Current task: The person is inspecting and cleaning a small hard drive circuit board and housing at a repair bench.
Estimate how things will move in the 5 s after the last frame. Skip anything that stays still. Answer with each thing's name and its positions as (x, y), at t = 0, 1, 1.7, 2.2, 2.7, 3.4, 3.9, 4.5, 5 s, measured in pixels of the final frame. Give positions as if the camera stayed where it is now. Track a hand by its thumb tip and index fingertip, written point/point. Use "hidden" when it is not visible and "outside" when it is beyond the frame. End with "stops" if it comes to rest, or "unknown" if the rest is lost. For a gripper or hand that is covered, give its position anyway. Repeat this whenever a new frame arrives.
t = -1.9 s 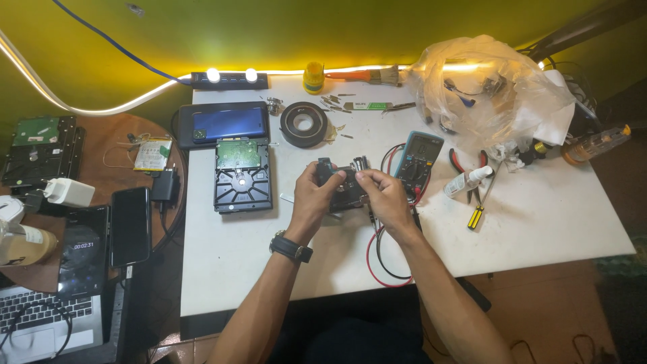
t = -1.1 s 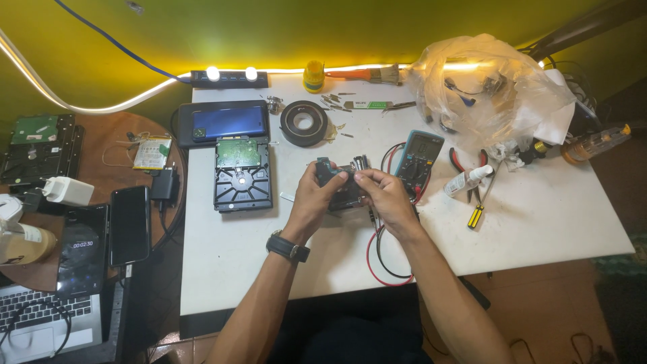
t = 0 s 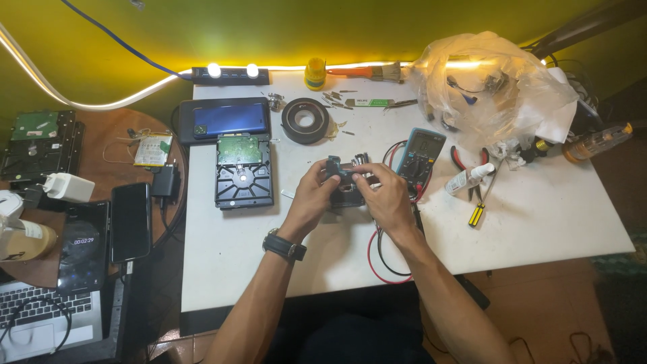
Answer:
teal hard drive circuit board: (340, 170) (340, 171) (333, 173) (333, 174) (333, 175) (333, 176) (339, 185) (351, 177) (348, 173)
left hand: (342, 178)/(341, 157) (347, 176)/(339, 160) (344, 173)/(333, 160) (346, 173)/(333, 161) (349, 177)/(334, 163) (345, 171)/(327, 159) (336, 164)/(317, 157) (349, 179)/(343, 166) (353, 179)/(348, 169)
right hand: (356, 174)/(355, 169) (354, 178)/(354, 170) (360, 179)/(356, 175) (362, 178)/(359, 175) (359, 179)/(357, 177) (352, 187)/(353, 177) (355, 185)/(354, 176) (356, 178)/(357, 166) (358, 172)/(358, 168)

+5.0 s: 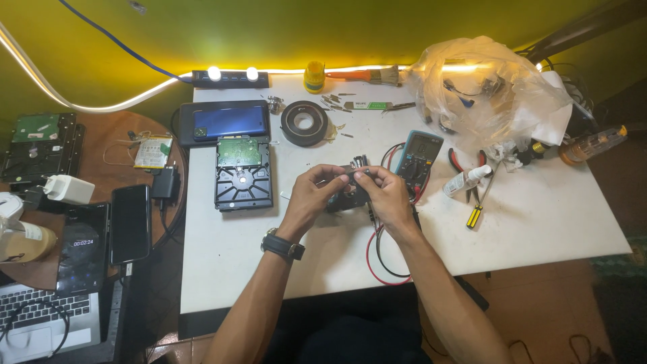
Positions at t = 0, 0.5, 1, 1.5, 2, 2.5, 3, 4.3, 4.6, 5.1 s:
left hand: (351, 180)/(346, 170) (352, 178)/(349, 175) (349, 182)/(348, 177) (351, 184)/(350, 167) (355, 184)/(354, 164) (355, 184)/(354, 164) (357, 184)/(354, 166) (350, 174)/(348, 170) (349, 174)/(346, 170) (339, 171)/(335, 167)

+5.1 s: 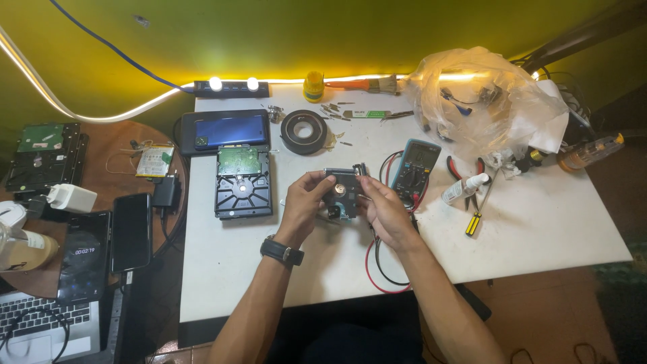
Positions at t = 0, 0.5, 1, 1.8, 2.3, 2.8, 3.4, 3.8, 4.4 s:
teal hard drive circuit board: (342, 192) (343, 188) (340, 179) (340, 180) (352, 173) (349, 174) (346, 182) (344, 187) (343, 188)
left hand: (338, 179)/(334, 175) (343, 181)/(334, 169) (330, 179)/(320, 164) (337, 181)/(325, 165) (353, 187)/(339, 176) (346, 185)/(344, 177) (333, 189)/(335, 173) (336, 196)/(335, 176) (337, 190)/(331, 181)
right hand: (363, 180)/(353, 176) (366, 186)/(354, 174) (361, 194)/(356, 178) (356, 196)/(358, 179) (364, 190)/(366, 176) (344, 202)/(344, 184) (360, 175)/(352, 176) (356, 179)/(359, 170) (349, 173)/(350, 165)

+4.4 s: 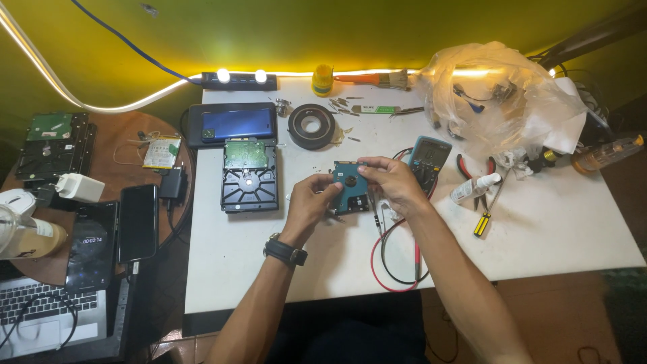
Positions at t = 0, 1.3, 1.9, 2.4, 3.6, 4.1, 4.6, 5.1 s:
teal hard drive circuit board: (350, 184) (336, 230) (331, 241) (327, 244) stops
left hand: (344, 186)/(338, 177) (329, 235)/(327, 211) (315, 242)/(308, 234) (339, 186)/(334, 170) (332, 176)/(333, 169) (338, 205)/(335, 180) (335, 201)/(327, 171) (336, 201)/(334, 179)
right hand: (356, 170)/(358, 161) (359, 175)/(352, 164) (345, 176)/(339, 168) (341, 186)/(334, 178) (356, 175)/(351, 165) (352, 191)/(348, 177) (349, 192)/(346, 175) (364, 188)/(357, 178)

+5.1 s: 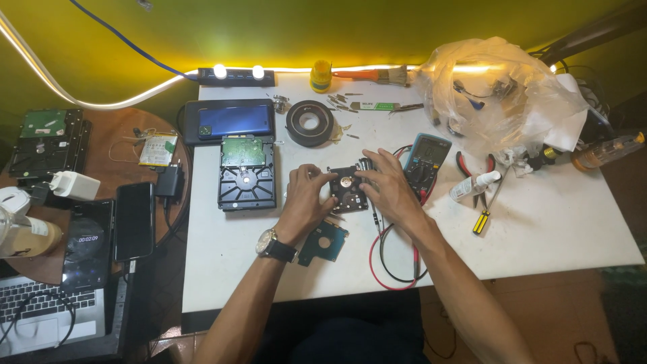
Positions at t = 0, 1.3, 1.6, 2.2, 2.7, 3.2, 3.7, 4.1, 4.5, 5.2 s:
small black hard drive housing: (348, 190) (356, 193) (357, 194) (356, 194) (355, 195) (357, 196) (359, 197) (358, 197) (358, 196) (349, 195)
left hand: (335, 199)/(333, 176) (353, 182)/(354, 172) (356, 181)/(357, 179) (356, 188)/(356, 186) (354, 187)/(358, 184) (357, 180)/(354, 180) (359, 181)/(356, 183) (364, 183)/(360, 178) (359, 182)/(360, 175) (338, 189)/(346, 183)
right hand: (364, 186)/(356, 175) (374, 182)/(359, 181) (371, 193)/(367, 185) (371, 193)/(368, 183) (371, 198)/(362, 191) (373, 197)/(368, 186) (373, 199)/(370, 184) (370, 197)/(369, 183) (371, 198)/(366, 186) (352, 186)/(353, 171)

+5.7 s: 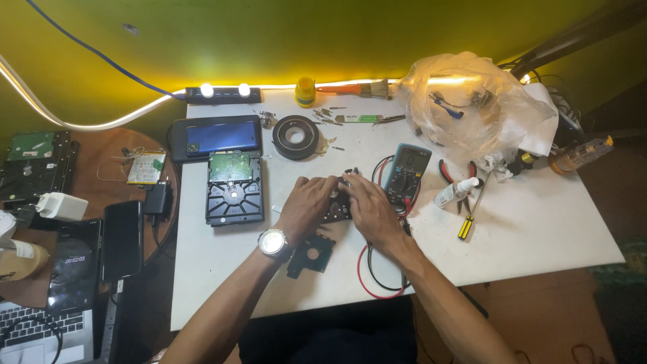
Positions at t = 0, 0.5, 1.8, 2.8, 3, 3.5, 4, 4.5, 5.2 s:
teal hard drive circuit board: (313, 254) (313, 254) (313, 254) (319, 245) (322, 247) (326, 236) (343, 213) (336, 193) (334, 187)
small black hard drive housing: (339, 202) (334, 201) (326, 205) (327, 221) stops
left hand: (323, 199)/(332, 192) (322, 208)/(329, 204) (317, 214)/(322, 219) (326, 257)/(306, 233) (331, 268)/(308, 237) (334, 252)/(310, 219) (330, 207)/(326, 193) (321, 189)/(315, 171) (320, 193)/(319, 176)
right hand: (353, 199)/(343, 174) (348, 205)/(339, 203) (350, 211)/(332, 204) (328, 232)/(325, 225) (333, 235)/(330, 229) (341, 233)/(340, 220) (360, 203)/(361, 186) (352, 190)/(355, 170) (351, 188)/(350, 164)

